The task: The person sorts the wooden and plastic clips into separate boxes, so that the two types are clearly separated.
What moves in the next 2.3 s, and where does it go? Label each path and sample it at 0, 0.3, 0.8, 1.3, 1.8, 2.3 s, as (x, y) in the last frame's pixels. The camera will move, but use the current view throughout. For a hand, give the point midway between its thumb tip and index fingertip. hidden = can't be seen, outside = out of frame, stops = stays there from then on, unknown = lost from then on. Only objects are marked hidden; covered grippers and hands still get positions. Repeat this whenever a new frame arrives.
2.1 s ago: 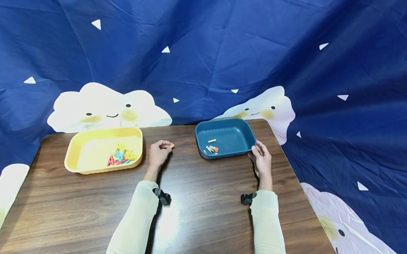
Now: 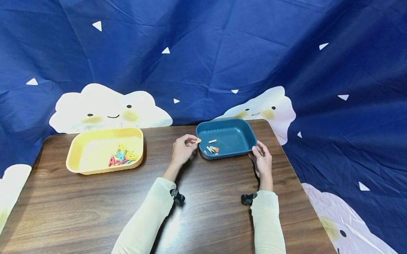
small wooden clip with orange decoration: (198, 140) (202, 141) (206, 142) (210, 143) (212, 149) (212, 149)
left hand: (202, 141) (205, 141) (209, 143) (213, 143) stops

